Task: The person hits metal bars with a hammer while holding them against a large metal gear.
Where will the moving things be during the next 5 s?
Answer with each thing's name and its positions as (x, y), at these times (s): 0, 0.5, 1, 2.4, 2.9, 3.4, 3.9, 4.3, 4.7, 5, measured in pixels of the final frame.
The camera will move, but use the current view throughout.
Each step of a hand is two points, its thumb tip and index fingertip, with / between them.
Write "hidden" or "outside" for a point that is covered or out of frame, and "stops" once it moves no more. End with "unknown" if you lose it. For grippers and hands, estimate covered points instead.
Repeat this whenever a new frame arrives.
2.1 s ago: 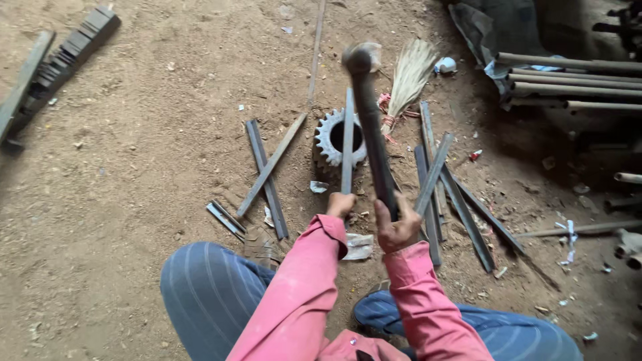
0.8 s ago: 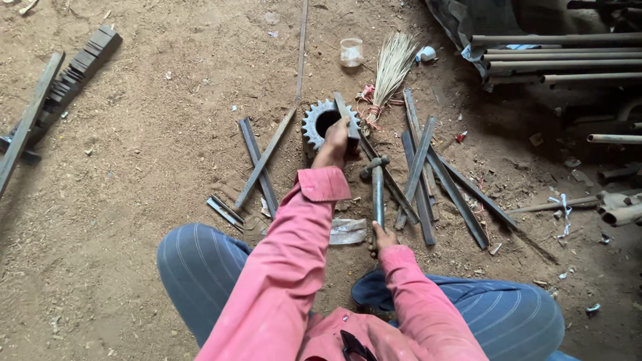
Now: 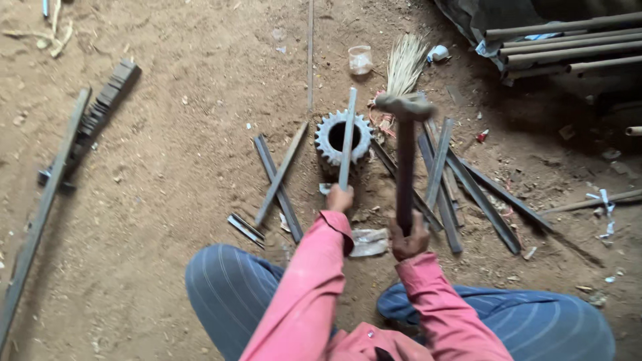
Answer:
ball-peen hammer: (405, 160) (397, 131) (393, 141) (389, 167) (388, 167) (374, 190) (395, 161) (398, 141) (427, 94) (505, 98)
grey angle iron bar: (347, 140) (346, 145) (348, 153) (440, 163) stops
blue-grey angle iron bar: (278, 189) (278, 189) (278, 189) (278, 189) (288, 168) (326, 168) (336, 187) (336, 191) (335, 190) (329, 184)
rusty brown angle iron bar: (282, 172) (282, 172) (282, 172) (282, 172) (279, 154) (258, 145) stops
left hand: (352, 184)/(343, 188) (353, 188)/(344, 192) (352, 199)/(346, 202) (317, 193)/(294, 195) (306, 173)/(290, 175) (350, 193)/(339, 188) (332, 226)/(322, 239) (334, 230)/(324, 243) (326, 221)/(321, 240) (322, 220)/(328, 244)
right hand: (392, 222)/(403, 212) (391, 190)/(397, 191) (387, 191)/(406, 179) (399, 180)/(405, 174) (395, 174)/(403, 167) (382, 225)/(391, 212) (386, 205)/(389, 214) (380, 188)/(381, 180) (413, 182)/(401, 185) (412, 155)/(398, 154)

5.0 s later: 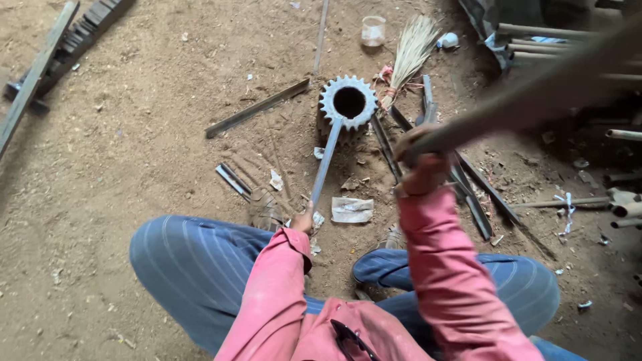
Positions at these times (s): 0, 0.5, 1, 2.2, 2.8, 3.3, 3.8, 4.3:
ball-peen hammer: (522, 98) (385, 147) (384, 192) (447, 226) (427, 134) (392, 172) (396, 208) (398, 201)
blue-grey angle iron bar: (325, 165) (327, 145) (345, 109) (348, 116) (341, 139) (333, 140) (361, 86) (352, 120)
left hand: (312, 200)/(314, 224) (330, 189)/(317, 192) (349, 117)/(360, 129) (347, 157)/(338, 164) (342, 184)/(335, 190) (338, 182)/(330, 185) (340, 99)/(365, 105) (355, 133)/(362, 141)
right hand: (424, 142)/(408, 140) (375, 192)/(372, 206) (375, 215)/(375, 224) (392, 187)/(408, 179) (392, 171)/(400, 167) (377, 208)/(385, 209) (386, 239)/(383, 224) (389, 224)/(387, 235)

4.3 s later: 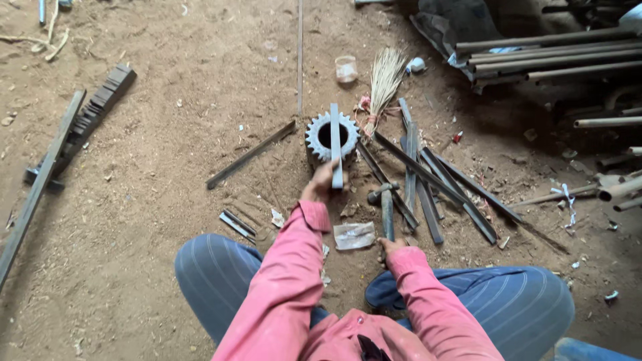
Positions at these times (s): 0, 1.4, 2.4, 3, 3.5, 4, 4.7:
ball-peen hammer: (387, 216) (462, 196) (379, 142) (375, 207) (375, 208) (407, 175) (360, 149)
blue-grey angle iron bar: (336, 146) (333, 149) (335, 162) (337, 131) (330, 138) (333, 151) (327, 164)
left hand: (335, 159)/(343, 165) (342, 198)/(342, 203) (342, 212)/(341, 217) (337, 130)/(349, 143) (333, 151)/(337, 156) (328, 199)/(322, 202) (323, 213)/(317, 217)
right hand: (381, 239)/(382, 251) (373, 185)/(384, 173) (374, 192)/(387, 179) (371, 237)/(380, 236) (371, 235)/(380, 241) (369, 191)/(377, 182) (366, 193)/(374, 192)

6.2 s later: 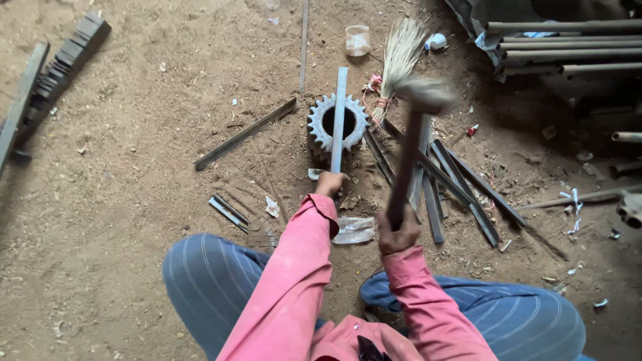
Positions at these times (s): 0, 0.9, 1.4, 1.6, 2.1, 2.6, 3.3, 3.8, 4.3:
ball-peen hammer: (409, 152) (400, 110) (394, 197) (394, 204) (392, 203) (422, 162) (392, 182) (385, 211) (387, 218)
blue-grey angle iron bar: (339, 120) (347, 143) (347, 154) (356, 143) (365, 120) (347, 114) (347, 115) (361, 109) (360, 115)
left hand: (347, 178)/(345, 183) (352, 205)/(351, 208) (348, 186)/(350, 196) (354, 161)/(363, 166) (369, 121)/(377, 135) (338, 162)/(331, 164) (340, 167)/(342, 173) (361, 109)/(376, 129) (363, 121)/(368, 136)
right hand: (385, 213)/(396, 204) (380, 166)/(398, 156) (385, 237)/(398, 234) (384, 236)/(392, 241) (379, 233)/(383, 239) (400, 217)/(408, 215) (394, 232)/(409, 218) (377, 241)/(381, 244) (381, 235)/(379, 236)

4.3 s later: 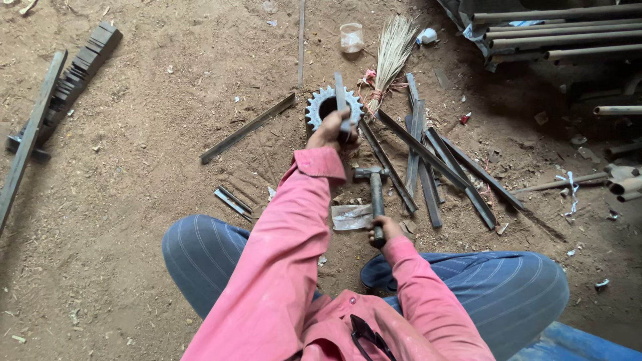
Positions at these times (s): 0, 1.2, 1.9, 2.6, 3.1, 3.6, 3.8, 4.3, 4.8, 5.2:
ball-peen hammer: (376, 201) (362, 191) (355, 199) (355, 200) (371, 173) (389, 108) (369, 112) (404, 173) (403, 174) (393, 155)
blue-grey angle iron bar: (342, 102) (327, 125) (349, 101) (349, 102) (332, 122) (335, 129) (342, 132) (327, 135) (298, 141) (297, 145)
left hand: (346, 108)/(351, 121) (321, 143)/(337, 142) (354, 108)/(362, 121) (353, 106)/(360, 119) (339, 173)/(337, 177) (340, 185)/(339, 190) (341, 190)/(338, 194) (327, 187)/(325, 182) (274, 187)/(271, 181) (261, 191)/(258, 188)
right hand: (371, 217)/(369, 218) (358, 225)/(372, 213) (359, 235)/(372, 224) (359, 235)/(372, 224) (369, 211)/(372, 213) (363, 148)/(364, 149) (377, 161)/(381, 169) (398, 193)/(395, 204) (385, 193)/(389, 196) (381, 188)/(389, 188)

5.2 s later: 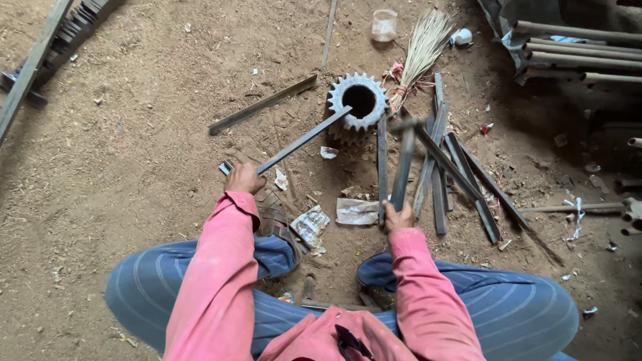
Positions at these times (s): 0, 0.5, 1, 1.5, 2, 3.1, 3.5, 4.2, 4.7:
ball-peen hammer: (403, 168) (381, 143) (478, 117) (370, 149) (526, 177) (435, 119) (557, 180) (589, 144) (415, 149)
blue-grey angle iron bar: (304, 139) (306, 141) (302, 143) (306, 147) (306, 146) (305, 143) (306, 143) (307, 149) (285, 147)
left hand: (259, 182)/(255, 178) (254, 181)/(251, 179) (254, 182)/(252, 179) (257, 181)/(253, 179) (254, 183)/(253, 184) (260, 179)/(257, 175) (259, 183)/(255, 179) (259, 186)/(256, 184) (249, 184)/(242, 180)
right hand: (385, 200)/(392, 201) (370, 188)/(383, 184) (407, 183)/(419, 175) (367, 204)/(374, 199) (391, 166)/(408, 155) (400, 188)/(408, 181) (406, 160)/(434, 142) (528, 129)/(523, 124) (393, 206)/(394, 207)

